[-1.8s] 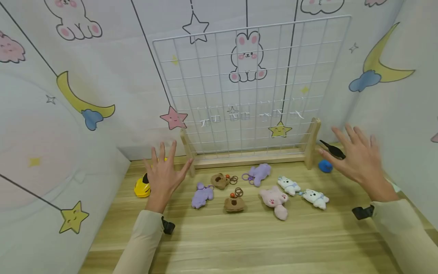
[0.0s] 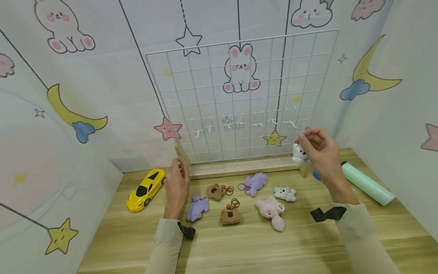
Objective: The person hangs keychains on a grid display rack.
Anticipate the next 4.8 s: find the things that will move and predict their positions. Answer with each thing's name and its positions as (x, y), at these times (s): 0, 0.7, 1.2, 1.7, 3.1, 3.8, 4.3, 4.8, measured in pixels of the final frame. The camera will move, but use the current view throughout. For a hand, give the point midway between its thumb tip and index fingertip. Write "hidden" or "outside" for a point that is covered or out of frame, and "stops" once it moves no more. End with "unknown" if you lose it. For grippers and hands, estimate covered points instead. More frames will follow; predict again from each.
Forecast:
white bear plush keychain: (299, 155) (290, 145) (289, 139) stops
white bear plush keychain: (285, 194) (285, 194) (285, 194) (285, 194) (289, 194) (289, 195) (286, 188) (275, 162)
right hand: (295, 138) (291, 131) (293, 130) (284, 168) (278, 194) (278, 196) (274, 178) (271, 150)

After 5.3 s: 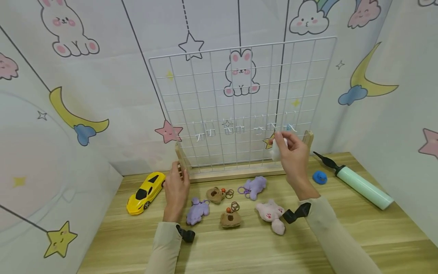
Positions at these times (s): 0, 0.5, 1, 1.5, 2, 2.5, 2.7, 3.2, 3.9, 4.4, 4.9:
white bear plush keychain: (276, 150) (270, 147) (272, 143) (271, 139) stops
pink plush keychain: (271, 213) (271, 213) (271, 213) (271, 213) (269, 216) (273, 221) (273, 221) (265, 211) (260, 190) (255, 179) (259, 162)
right hand: (270, 135) (265, 131) (262, 147) (262, 186) (262, 205) (262, 209) (263, 207) (262, 197) (257, 176) (255, 164) (262, 150)

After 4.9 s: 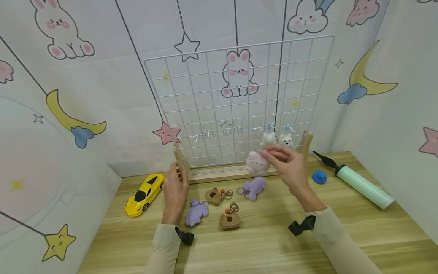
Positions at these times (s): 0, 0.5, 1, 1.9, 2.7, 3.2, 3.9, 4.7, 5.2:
pink plush keychain: (257, 163) (259, 157) (254, 151) (253, 146) (256, 144) stops
purple plush keychain: (255, 187) (255, 187) (255, 187) (255, 187) (251, 191) (254, 197) (258, 197) (250, 181) (249, 159)
right hand: (261, 151) (260, 141) (258, 134) (259, 145) (244, 191) (244, 198) (248, 192) (247, 165) (247, 144)

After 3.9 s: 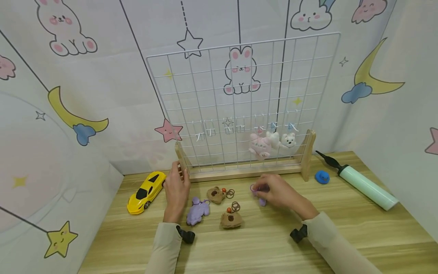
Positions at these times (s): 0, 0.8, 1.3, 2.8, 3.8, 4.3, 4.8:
purple plush keychain: (260, 196) (252, 180) (251, 158) (241, 146) stops
right hand: (249, 191) (249, 164) (249, 143) (242, 146) (231, 204) (231, 208) (238, 204)

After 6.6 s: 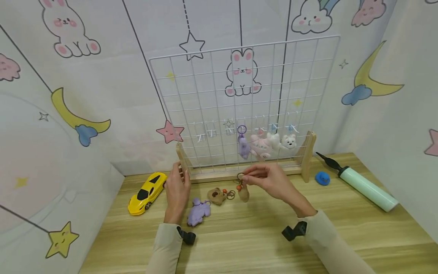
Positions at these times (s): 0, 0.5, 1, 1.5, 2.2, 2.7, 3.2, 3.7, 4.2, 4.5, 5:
brown capybara plush keychain: (244, 193) (233, 171) (226, 155) (226, 151) (229, 147) stops
left hand: (183, 166) (183, 165) (182, 165) (182, 165) (183, 165) (183, 165) (183, 165) (185, 178) (203, 201) (204, 202) (208, 190)
right hand: (239, 176) (234, 150) (233, 139) (231, 139) (241, 147) (301, 149) (303, 151) (302, 154) stops

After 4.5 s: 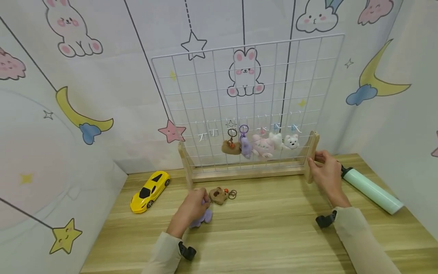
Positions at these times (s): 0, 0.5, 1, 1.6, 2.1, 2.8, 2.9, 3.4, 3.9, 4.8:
purple plush keychain: (204, 217) (207, 209) (211, 168) (211, 156) (211, 151) (206, 149) stops
brown capybara plush keychain: (218, 196) (218, 196) (218, 196) (218, 196) (218, 196) (218, 196) (220, 196) (222, 194) (220, 187) (211, 161)
left hand: (205, 201) (209, 190) (199, 153) (198, 143) (197, 140) (218, 182) (223, 186) (226, 195) (225, 186) (213, 148)

